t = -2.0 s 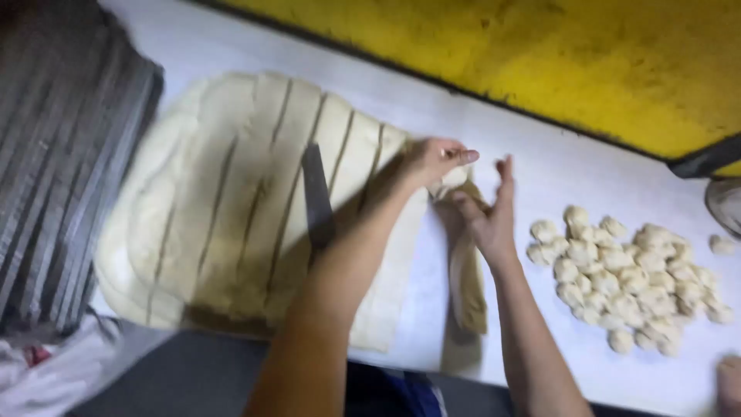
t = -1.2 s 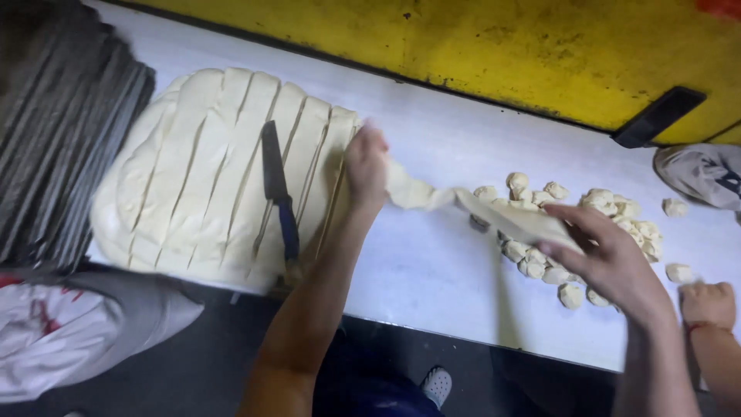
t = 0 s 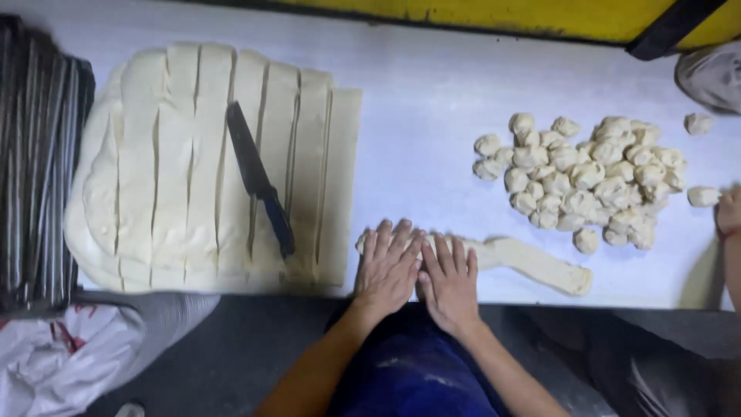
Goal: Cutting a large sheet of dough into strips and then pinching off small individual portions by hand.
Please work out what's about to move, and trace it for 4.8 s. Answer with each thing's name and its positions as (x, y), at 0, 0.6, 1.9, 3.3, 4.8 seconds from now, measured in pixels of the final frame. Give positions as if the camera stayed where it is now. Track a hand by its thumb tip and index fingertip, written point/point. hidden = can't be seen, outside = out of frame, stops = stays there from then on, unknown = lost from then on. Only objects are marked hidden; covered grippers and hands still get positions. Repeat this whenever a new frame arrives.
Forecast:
long dough strip: (475, 253) (473, 243) (396, 266) (391, 278) (388, 278)
left hand: (418, 262)/(421, 234) (413, 238)/(409, 221) (459, 272)/(438, 268) (508, 294)/(508, 275) (504, 287)/(501, 260)
right hand: (422, 274)/(423, 242) (445, 241)/(452, 219) (467, 286)/(473, 261) (525, 296)/(529, 274) (500, 252)/(495, 264)

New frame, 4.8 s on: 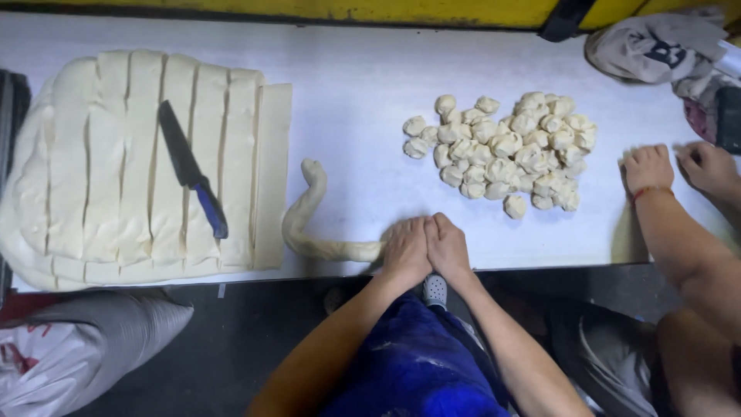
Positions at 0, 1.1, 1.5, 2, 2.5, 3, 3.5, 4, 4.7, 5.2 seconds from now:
long dough strip: (324, 248) (307, 247) (298, 246) (293, 239) (294, 235) (294, 232) (287, 223) (288, 219) (308, 246) (377, 254)
small dough piece: hidden hidden hidden (422, 215) (417, 174) (417, 174) (417, 174) (417, 174) hidden hidden
left hand: (432, 250)/(429, 225) (406, 223)/(409, 221) (387, 258)/(383, 237) (405, 263)/(396, 215) (396, 239)/(392, 234) (359, 255)/(350, 237) (370, 263)/(360, 220) (349, 236)/(345, 239) (312, 199)/(286, 165) (435, 256)/(433, 237)
right hand: (429, 217)/(428, 231) (410, 317)/(409, 314) (396, 228)/(392, 237) (413, 230)/(425, 207) (401, 223)/(403, 234) (359, 227)/(357, 234) (391, 218)/(406, 191) (355, 223)/(358, 233) (337, 272)/(337, 253) (452, 260)/(453, 240)

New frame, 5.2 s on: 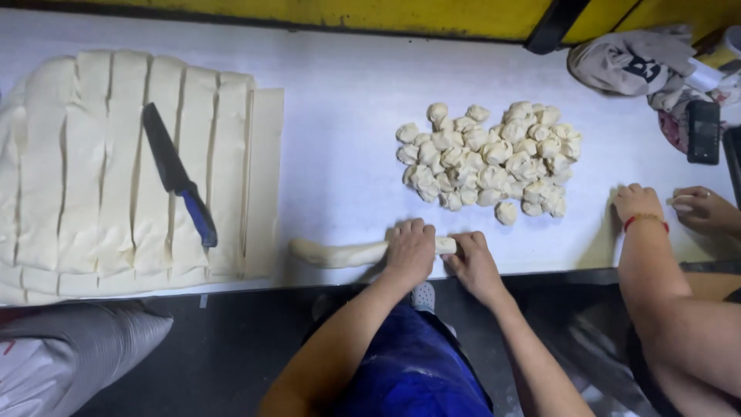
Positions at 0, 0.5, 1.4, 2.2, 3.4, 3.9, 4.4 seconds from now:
long dough strip: (373, 251) (373, 247) (356, 247) (348, 245) (320, 252) (341, 232) (327, 247)
small dough piece: hidden hidden hidden hidden hidden (390, 320) (372, 207)
left hand: (431, 252)/(429, 233) (450, 257)/(442, 248) (416, 250)/(414, 248) (401, 249)/(400, 248) (348, 261)/(344, 247) (377, 228)/(373, 221) (354, 257)/(346, 224)
right hand: (448, 256)/(449, 236) (452, 229)/(447, 243) (426, 242)/(430, 242) (416, 249)/(416, 262) (351, 238)/(347, 242) (382, 324)/(374, 315) (348, 222)/(350, 233)

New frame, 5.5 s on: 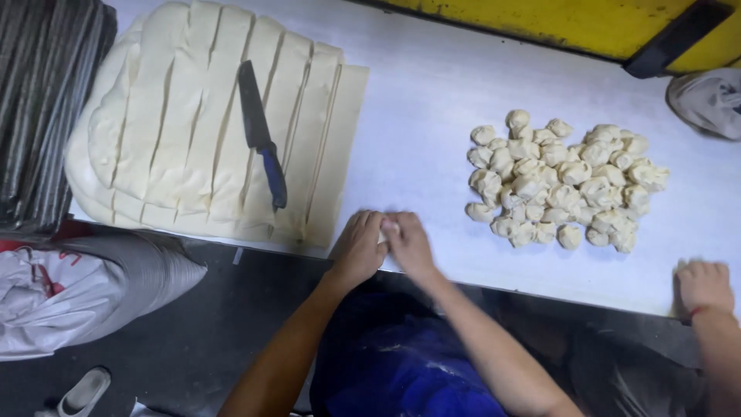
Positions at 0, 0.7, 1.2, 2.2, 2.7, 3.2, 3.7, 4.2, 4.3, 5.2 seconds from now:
knife with blue handle: (262, 137) (262, 137) (262, 137) (262, 137) (262, 137) (262, 137) (266, 142) (336, 125) (380, 146) (346, 137)
long dough strip: (377, 234) (419, 196) (416, 230) (442, 185) (536, 233) hidden hidden hidden hidden hidden
left hand: (386, 244)/(384, 225) (437, 198)/(428, 184) (408, 237)/(411, 221) (453, 182)/(438, 189) (532, 243)/(552, 214) (446, 236)/(420, 239) (394, 249)/(395, 249) (320, 250)/(327, 255) (304, 233)/(315, 235) (248, 217)/(257, 203)
right hand: (385, 221)/(385, 220) (436, 291)/(428, 286) (422, 241)/(428, 222) (446, 306)/(430, 283) (530, 246)/(543, 237) (540, 214)/(535, 215) (251, 203)/(254, 172) (314, 169)/(311, 147) (347, 176)/(353, 169) (317, 129)/(334, 93)

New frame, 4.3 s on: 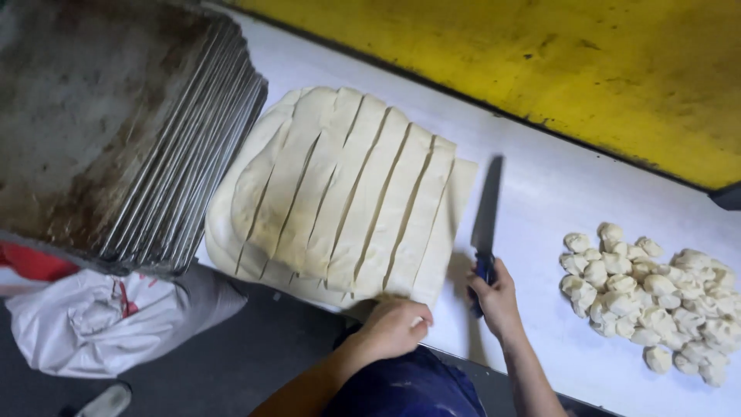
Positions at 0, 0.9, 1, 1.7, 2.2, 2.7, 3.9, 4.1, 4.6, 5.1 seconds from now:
knife with blue handle: (484, 237) (448, 219) (442, 216) (415, 333) (420, 347) (420, 170) (382, 250) (385, 190) (370, 232) (332, 377)
left hand: (425, 323)/(432, 325) (367, 295)/(375, 282) (367, 294)/(377, 281) (377, 324)/(399, 294) (382, 307)/(389, 277) (352, 280)/(359, 270) (325, 282)/(334, 262) (326, 279)/(330, 258) (319, 265)/(325, 252) (322, 296)/(337, 273)
right hand: (468, 273)/(476, 267) (444, 222)/(464, 193) (439, 216)/(455, 187) (407, 329)/(421, 292) (409, 382)/(436, 331) (412, 161)/(428, 135) (369, 265)/(394, 223) (377, 189)/(396, 154) (357, 216)/(374, 188) (322, 376)/(338, 324)

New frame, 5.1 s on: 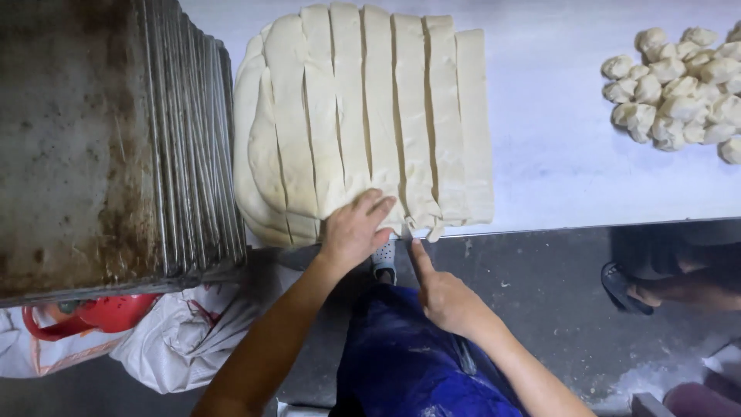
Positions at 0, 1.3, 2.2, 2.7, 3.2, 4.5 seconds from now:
knife with blue handle: (431, 295) (335, 105) stops
long dough strip: (446, 122) (446, 122) (426, 132) (528, 157) (634, 181) (611, 170)
left hand: (387, 228)/(393, 200) (398, 143)/(400, 135) (507, 60)/(495, 51) (696, 20)/outside (606, 192)/(597, 157) (590, 133)/(567, 154)
right hand: (426, 295)/(417, 246) (435, 1)/(448, 10) (459, 147)/(481, 121) (584, 241)/(541, 192) (599, 207)/(602, 158) (620, 167)/(622, 171)

